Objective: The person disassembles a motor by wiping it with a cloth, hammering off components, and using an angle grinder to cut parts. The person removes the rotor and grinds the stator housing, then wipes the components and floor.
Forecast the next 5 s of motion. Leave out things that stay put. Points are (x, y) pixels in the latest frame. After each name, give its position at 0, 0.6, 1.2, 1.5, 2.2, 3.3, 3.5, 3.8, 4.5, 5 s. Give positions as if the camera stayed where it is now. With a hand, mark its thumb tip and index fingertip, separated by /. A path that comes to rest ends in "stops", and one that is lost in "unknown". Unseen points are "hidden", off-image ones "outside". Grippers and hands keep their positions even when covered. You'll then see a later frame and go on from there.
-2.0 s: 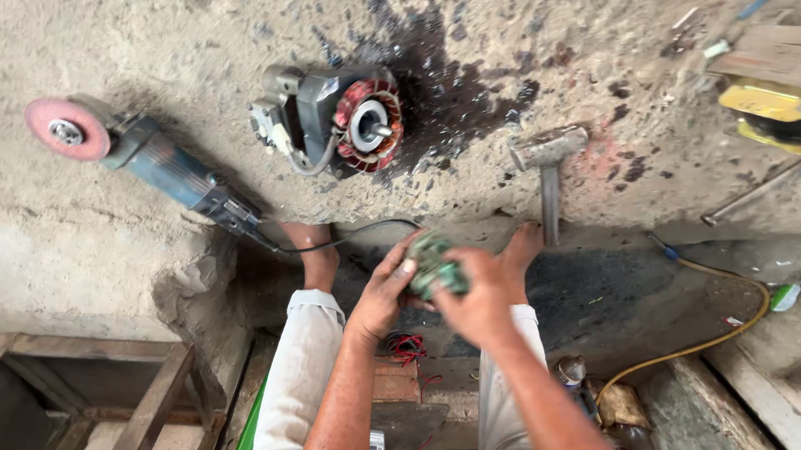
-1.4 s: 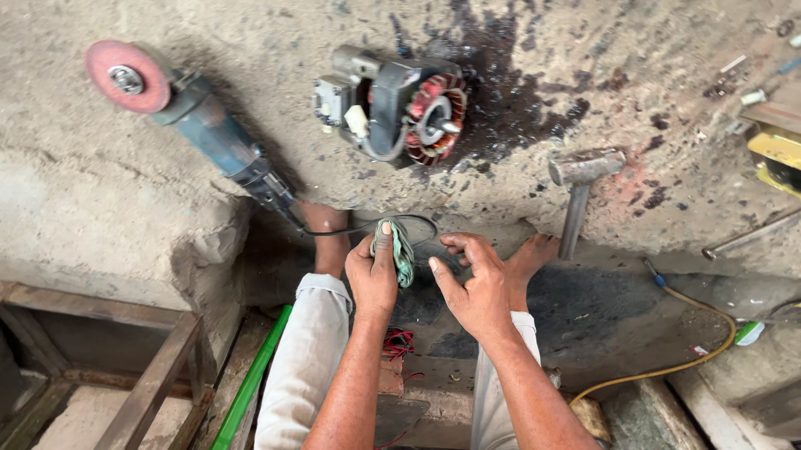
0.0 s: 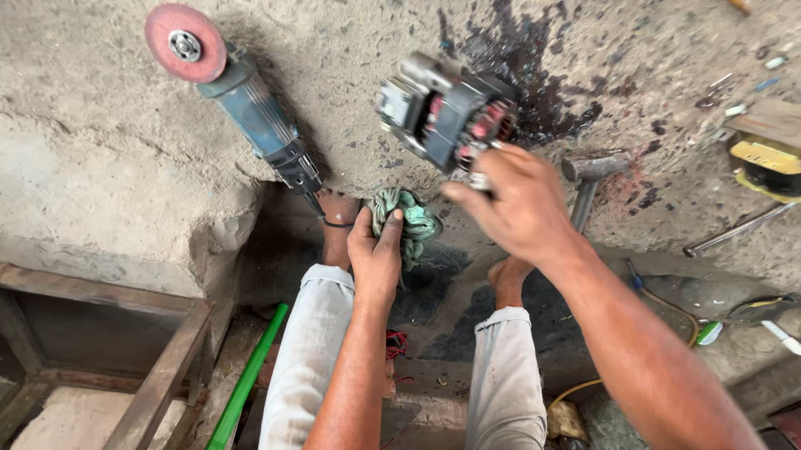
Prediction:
electric motor with copper windings: (448, 116) (496, 161) (496, 222) (495, 229) (472, 224) (510, 216) (518, 219) (506, 222) (466, 172) (505, 174)
green cloth rag: (407, 221) (415, 250) (451, 269) (463, 284) (446, 279) (501, 281) (514, 282) (506, 286) hidden hidden
metal-handled sledge hammer: (591, 181) (591, 181) (591, 181) (591, 181) (591, 181) (591, 181) (590, 190) (584, 194) (627, 180) (687, 220)
left hand: (398, 212)/(397, 202) (409, 235)/(404, 233) (446, 236)/(444, 209) (454, 239)/(457, 235) (414, 234)/(460, 239) (498, 236)/(459, 221) (518, 239)/(465, 216) (514, 251)/(467, 228) (461, 189)/(420, 149) (503, 200)/(476, 148)
right hand: (449, 187)/(475, 184) (571, 221)/(575, 233) (538, 268)/(536, 280) (555, 260)/(551, 275) (514, 287)/(521, 295) (569, 242)/(589, 228) (560, 237)/(577, 225) (554, 238)/(573, 228) (565, 186)/(558, 195) (619, 224)/(614, 224)

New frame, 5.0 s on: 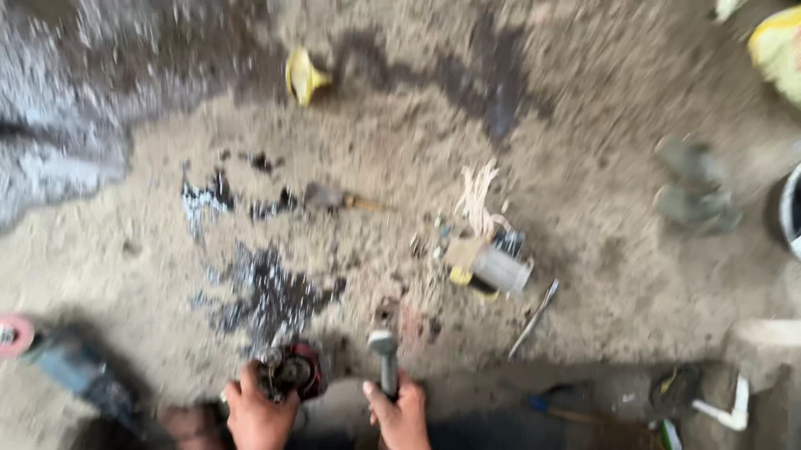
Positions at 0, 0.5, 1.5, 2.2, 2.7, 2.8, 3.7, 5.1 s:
electric motor with copper windings: (290, 373) (294, 357) (246, 360) (234, 381) (250, 366) (255, 360) (310, 356) (310, 356)
green cloth rag: hidden hidden (257, 412) (211, 426) (231, 389) (241, 383) (289, 397) (225, 359)
metal-handled sledge hammer: (386, 356) (383, 369) (355, 379) (337, 410) (369, 388) (382, 382) (412, 398) (420, 331)
long steel chisel: (534, 319) (534, 319) (534, 319) (534, 319) (534, 319) (534, 319) (534, 319) (529, 360)
left hand: (297, 394)/(255, 363) (283, 387)/(257, 343) (227, 379)/(223, 363) (241, 410)/(195, 401) (252, 392)/(221, 374) (260, 391)/(232, 369) (300, 384)/(283, 369) (265, 420)/(263, 411)
right hand: (370, 378)/(379, 379) (368, 408)/(365, 414) (344, 420)/(346, 425) (335, 445)/outside (360, 424)/(359, 435) (371, 421)/(369, 435) (395, 439)/outside (515, 389)/(519, 385)

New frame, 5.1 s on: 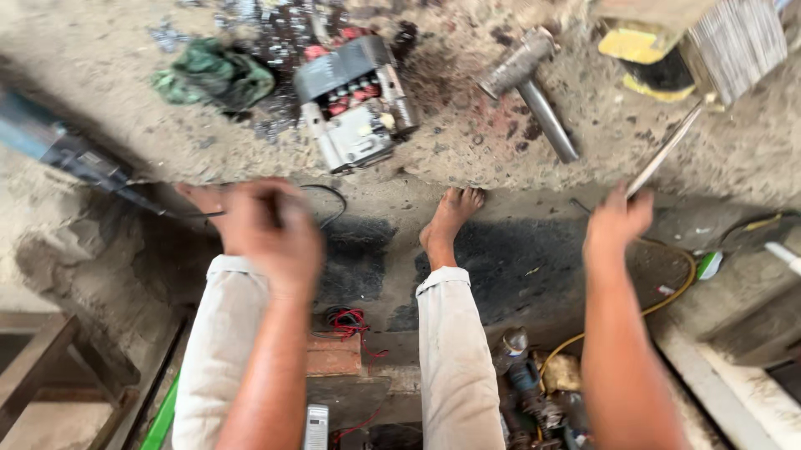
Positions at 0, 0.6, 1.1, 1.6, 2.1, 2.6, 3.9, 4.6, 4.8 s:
metal-handled sledge hammer: (528, 87) (528, 87) (531, 90) (586, 281) (509, 330) (515, 307) outside (561, 368) (572, 381)
long steel chisel: (658, 157) (360, 314) (386, 203) (399, 196) (402, 191) (406, 197) (410, 194) (322, 213) (387, 236)
left hand: (295, 200)/(291, 192) (450, 339)/(402, 323) (472, 259)/(436, 220) (465, 212)/(435, 208) (453, 214)/(434, 201) (451, 203)/(437, 200) (453, 202)/(442, 195) (368, 200)/(365, 203) (438, 209)/(416, 204)
right hand: (616, 188)/(624, 184) (563, 191)/(584, 190) (538, 141)/(560, 124) (512, 278)/(521, 284) (468, 335)/(488, 348) (482, 319)/(496, 317) (479, 373)/(481, 375) (489, 355)/(504, 369) (497, 363)/(514, 373)

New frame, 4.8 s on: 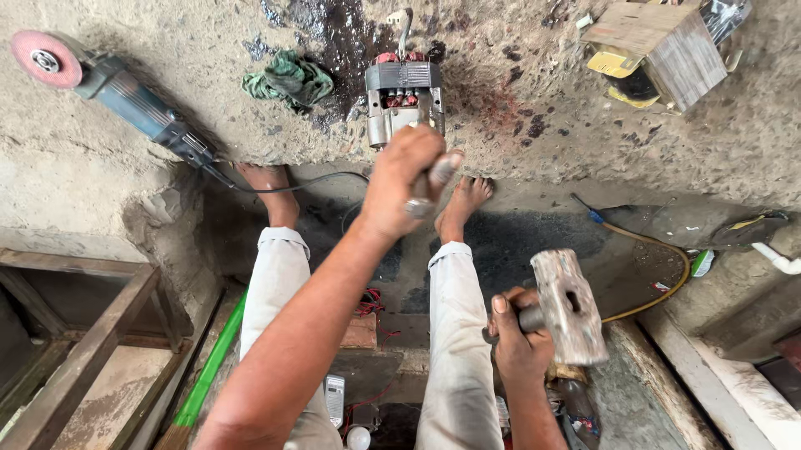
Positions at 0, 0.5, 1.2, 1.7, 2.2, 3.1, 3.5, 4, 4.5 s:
electric motor with copper windings: (404, 98) (404, 98) (404, 98) (404, 98) (404, 98) (404, 98) (394, 126) (398, 161) (399, 160)
metal-handled sledge hammer: (557, 310) (520, 348) (508, 249) (503, 249) (488, 282) (521, 95) (535, 115) stops
long steel chisel: (421, 175) (443, 156) (440, 166) (428, 195) (423, 207) (277, 196) (356, 230) (349, 232) (347, 234)
left hand: (458, 161)/(441, 157) (473, 181)/(456, 170) (470, 173)/(456, 166) (459, 208)/(448, 196) (450, 223)/(439, 215) (308, 173)/(316, 193) (369, 217)/(369, 237) (350, 199)/(366, 199) (345, 201)/(362, 200)
right hand: (498, 305)/(512, 313) (455, 286)/(470, 294) (467, 274)/(477, 289) (458, 267)/(465, 280) (448, 291)/(455, 308) (513, 125)/(531, 122) (406, 74)/(408, 95) (411, 194)/(406, 216) (404, 207)/(401, 228)

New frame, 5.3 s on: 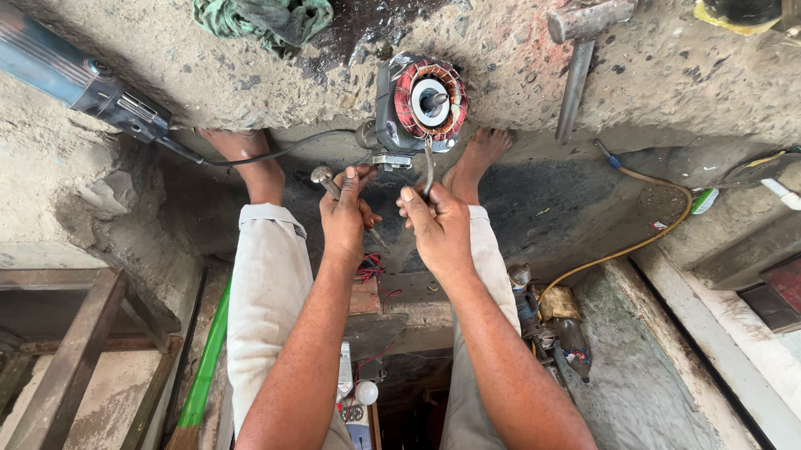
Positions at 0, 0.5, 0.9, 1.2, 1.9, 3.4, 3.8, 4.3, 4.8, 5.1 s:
electric motor with copper windings: (417, 110) (414, 100) (445, 22) stops
metal-handled sledge hammer: (584, 44) (584, 44) (584, 44) (584, 44) (584, 44) (512, 206) (476, 254) (495, 232) (646, 225) (642, 306)
long steel chisel: (352, 209) (349, 203) (342, 200) (349, 196) (375, 191) (442, 218) (540, 165) (543, 142) (537, 139) (527, 138)
left hand: (349, 171)/(367, 170) (330, 163)/(355, 154) (347, 164)/(359, 164) (357, 169)/(363, 182) (394, 184)/(394, 190) (484, 225)/(463, 228) (596, 182)/(550, 184) (600, 165)/(564, 155) (588, 163)/(561, 153) (568, 163)/(552, 152)
right hand: (409, 191)/(404, 202) (432, 167)/(431, 202) (501, 86)/(491, 130) (454, 148)/(443, 145) (446, 214)/(446, 214) (471, 201)/(471, 211) (492, 190)/(483, 193) (485, 190)/(484, 204) (550, 212)/(548, 223) (546, 242)/(551, 246)

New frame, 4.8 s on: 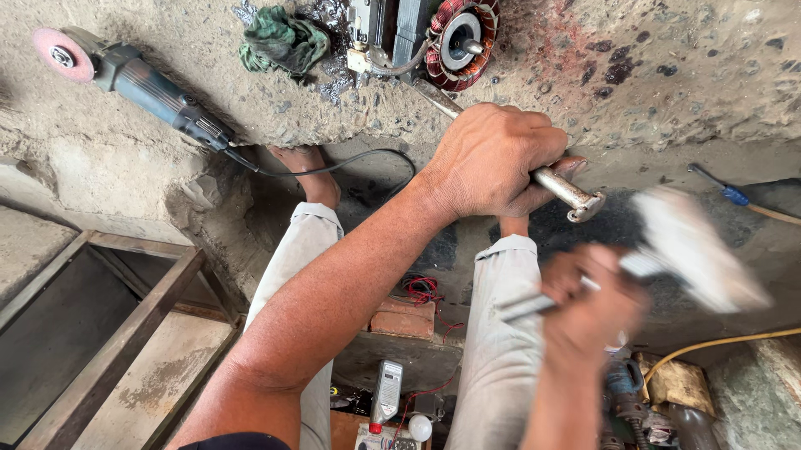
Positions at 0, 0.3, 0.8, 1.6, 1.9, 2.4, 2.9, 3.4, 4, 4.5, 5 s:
electric motor with copper windings: (423, 40) (423, 40) (423, 40) (427, 70) (438, 67) (459, 29) outside outside stops
metal-handled sledge hammer: (657, 260) (601, 363) (535, 233) (507, 215) (509, 208) (525, 205) (527, 200) (578, 170) (631, 52) (643, 40) (643, 40)
long steel chisel: (506, 148) (503, 148) (420, 199) (345, 135) (373, 92) (393, 98) (411, 103) (427, 108) (523, 105) (604, 103) (604, 103)
blue angle grinder with pink disc: (140, 85) (140, 85) (140, 85) (140, 85) (140, 85) (140, 85) (140, 85) (140, 85) (140, 85) (140, 85) (226, 132)
left hand: (574, 175)/(539, 164) (553, 176)/(529, 163) (452, 212)/(434, 205) (365, 103)/(373, 97) (397, 52)/(410, 65) unknown
right hand: (557, 238)/(558, 253) (527, 269)/(538, 277) (495, 235)/(502, 246) (476, 217)/(480, 223) (478, 213)/(480, 221) (491, 206)/(492, 216) (491, 203)/(492, 215) (542, 189)/(547, 190) (563, 152)/(592, 126) (509, 175)/(512, 165) (431, 196)/(435, 184)

